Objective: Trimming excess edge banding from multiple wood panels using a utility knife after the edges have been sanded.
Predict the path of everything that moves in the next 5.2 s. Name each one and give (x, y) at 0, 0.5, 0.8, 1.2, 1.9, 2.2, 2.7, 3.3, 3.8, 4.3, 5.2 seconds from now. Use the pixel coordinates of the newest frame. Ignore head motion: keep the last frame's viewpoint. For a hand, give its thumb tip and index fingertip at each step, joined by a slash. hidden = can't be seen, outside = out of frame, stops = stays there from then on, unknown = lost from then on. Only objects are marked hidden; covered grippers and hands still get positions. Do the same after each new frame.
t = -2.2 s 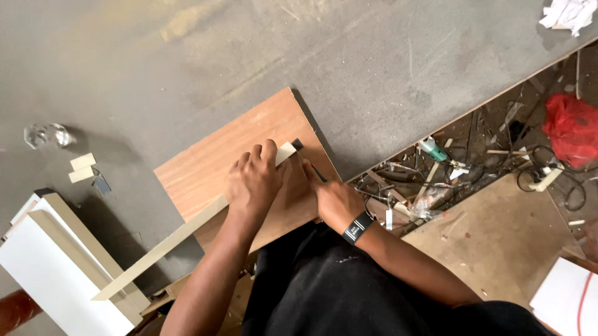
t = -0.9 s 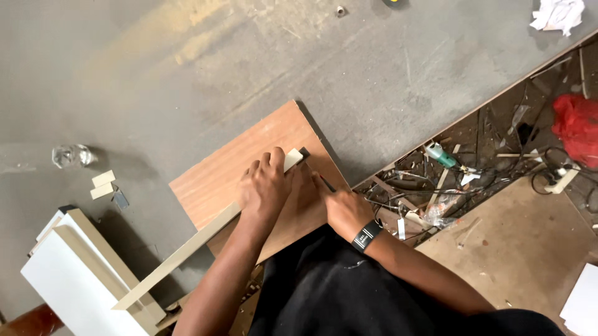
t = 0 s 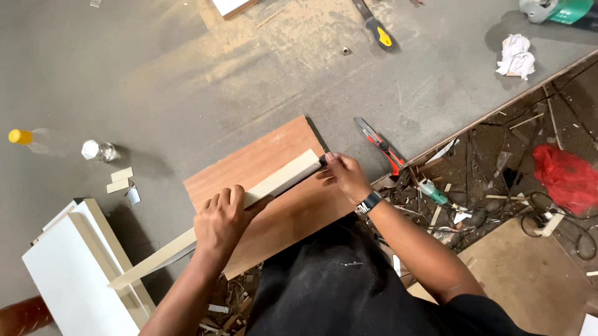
edge-banded wood panel with one white face: (222, 219) (227, 230) (227, 227) (230, 236) (246, 257) (243, 252) (218, 225) (223, 207) (226, 202) (231, 196) (228, 200)
red and black utility knife: (381, 147) (381, 147) (381, 147) (381, 147) (381, 147) (381, 147) (381, 147) (379, 145) (339, 179) (332, 179) (336, 183)
left hand: (270, 200)/(235, 201) (279, 211)/(245, 216) (283, 212)/(244, 212) (268, 210)/(235, 198) (292, 215)/(293, 228) (291, 195)/(292, 198) (275, 193)/(260, 156) (284, 194)/(255, 147) (287, 196)/(259, 144) stops
right hand: (329, 155)/(322, 164) (338, 166)/(328, 172) (357, 166)/(349, 182) (429, 236)/(431, 212) (314, 235)/(315, 215) (306, 217)/(308, 197) (282, 179)/(285, 159) (380, 159)/(388, 145) (342, 194)/(328, 163) (334, 191)/(325, 173) (342, 199)/(333, 184)

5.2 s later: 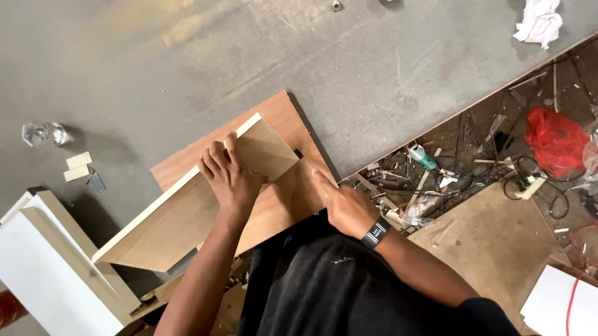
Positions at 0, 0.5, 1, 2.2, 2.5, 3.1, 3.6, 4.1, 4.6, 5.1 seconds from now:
edge-banded wood panel with one white face: (198, 198) (198, 195) (196, 199) (213, 243) (212, 251) (149, 237) (199, 197) (205, 208) (199, 223) (209, 223)
red and black utility knife: (320, 179) (313, 172) (321, 181) (374, 131) (374, 131) (374, 131) (374, 131) (374, 131) (374, 131) (368, 125)
left hand: (266, 183)/(232, 137) (265, 180)/(230, 137) (265, 179)/(229, 139) (256, 218)/(208, 214) (257, 223)/(193, 241) (92, 252)/(41, 234) (112, 234)/(123, 197) (181, 265)/(118, 301) (214, 220)/(197, 202) (282, 181)/(267, 148)
right hand: (326, 198)/(317, 178) (314, 185)/(304, 164) (322, 199)/(309, 177) (311, 172)/(313, 180) (330, 170)/(311, 186) (409, 188)/(410, 188) (297, 205)/(291, 179) (252, 181)/(239, 176) (229, 216)/(198, 194) (368, 138)/(377, 119)

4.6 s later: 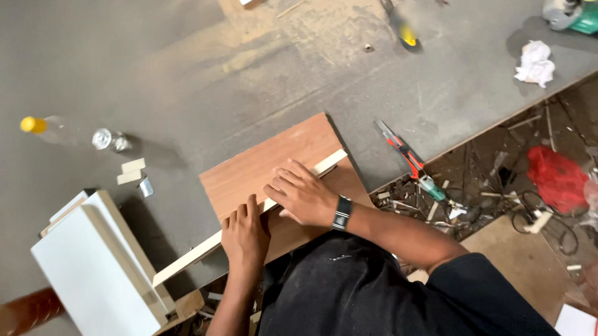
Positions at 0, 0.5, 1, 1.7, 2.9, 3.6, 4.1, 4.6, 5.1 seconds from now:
edge-banded wood panel with one white face: (254, 217) (260, 218) (268, 213) (267, 211) (266, 209) (271, 207) (265, 210) (256, 218) (258, 220)
red and black utility knife: (400, 149) (396, 144) (358, 180) (359, 173) (358, 175) (359, 176) (359, 184) (380, 182) (400, 153)
left hand: (263, 217)/(251, 198) (324, 186)/(315, 154) (327, 181)/(321, 171) (323, 180)/(322, 167) (329, 179)/(323, 169) (332, 177)/(324, 169) (325, 181)/(323, 171) (328, 179)/(320, 163) (301, 197)/(293, 192)
right hand: (281, 211)/(261, 186) (396, 154)/(405, 138) (363, 190)/(356, 167) (357, 177)/(348, 156) (362, 189)/(358, 169) (357, 190)/(350, 167) (362, 201)/(351, 178) (376, 190)/(382, 182) (360, 162)/(362, 157)

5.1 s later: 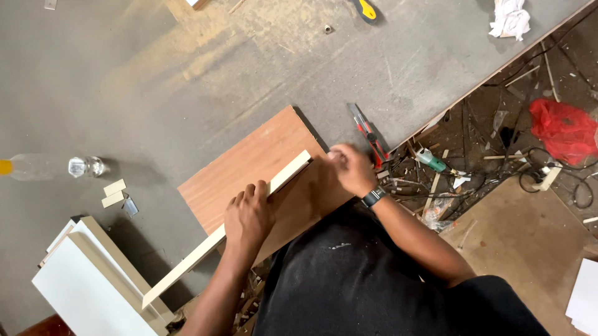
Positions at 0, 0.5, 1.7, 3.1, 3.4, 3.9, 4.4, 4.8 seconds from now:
edge-banded wood panel with one white face: (229, 230) (239, 243) (251, 233) (254, 210) (257, 206) (257, 201) stops
red and black utility knife: (369, 135) (369, 135) (369, 135) (364, 128) (342, 160) (331, 161) (329, 161) (337, 167)
left hand: (271, 200)/(260, 196) (282, 221)/(271, 216) (292, 193)/(287, 191) (303, 213)/(286, 164) (303, 217)/(288, 164) (299, 216)/(289, 160) (300, 212)/(290, 158) (304, 213)/(291, 157)
right hand: (328, 154)/(330, 149) (322, 160)/(329, 180) (317, 188)/(311, 185) (365, 146)/(375, 129) (348, 178)/(346, 153) (340, 178)/(326, 151) (343, 183)/(323, 156) (346, 186)/(339, 182)

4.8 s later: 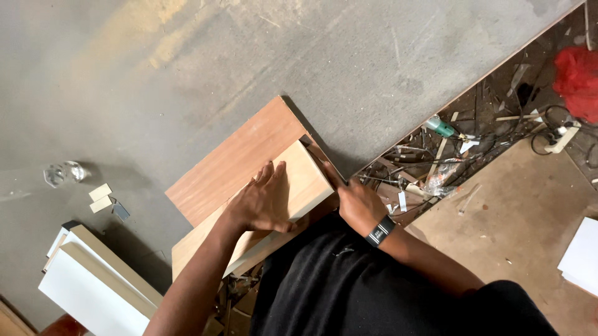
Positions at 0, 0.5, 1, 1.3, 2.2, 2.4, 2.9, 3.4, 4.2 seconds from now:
edge-banded wood panel with one white face: (249, 219) (250, 218) (248, 218) (247, 218) (240, 239) (243, 237) (245, 244) (234, 250) (235, 257)
red and black utility knife: (334, 173) (327, 163) (326, 165) (328, 169) (393, 112) stops
left hand: (297, 234)/(281, 162) (297, 234)/(282, 163) (294, 234)/(281, 163) (295, 233)/(280, 163) (297, 246)/(278, 174) (304, 250)/(278, 181) (256, 226)/(237, 224) (256, 228)/(235, 227) (266, 235)/(246, 233)
right hand: (343, 194)/(336, 187) (347, 185)/(326, 157) (344, 188)/(319, 159) (344, 194)/(324, 169) (352, 144)/(365, 137) (311, 175)/(315, 173) (313, 196)/(310, 183) (309, 193)/(302, 186) (321, 201)/(318, 194)

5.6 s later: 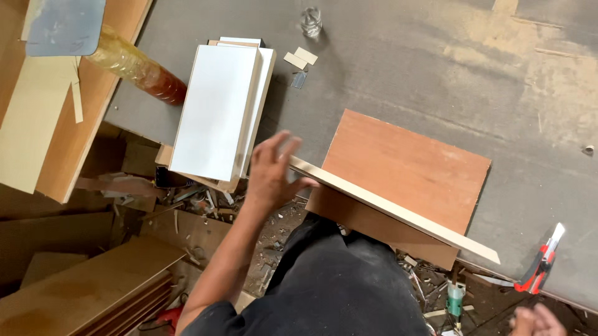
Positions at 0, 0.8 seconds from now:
left hand: (319, 184)/(301, 144) (279, 177)/(278, 163)

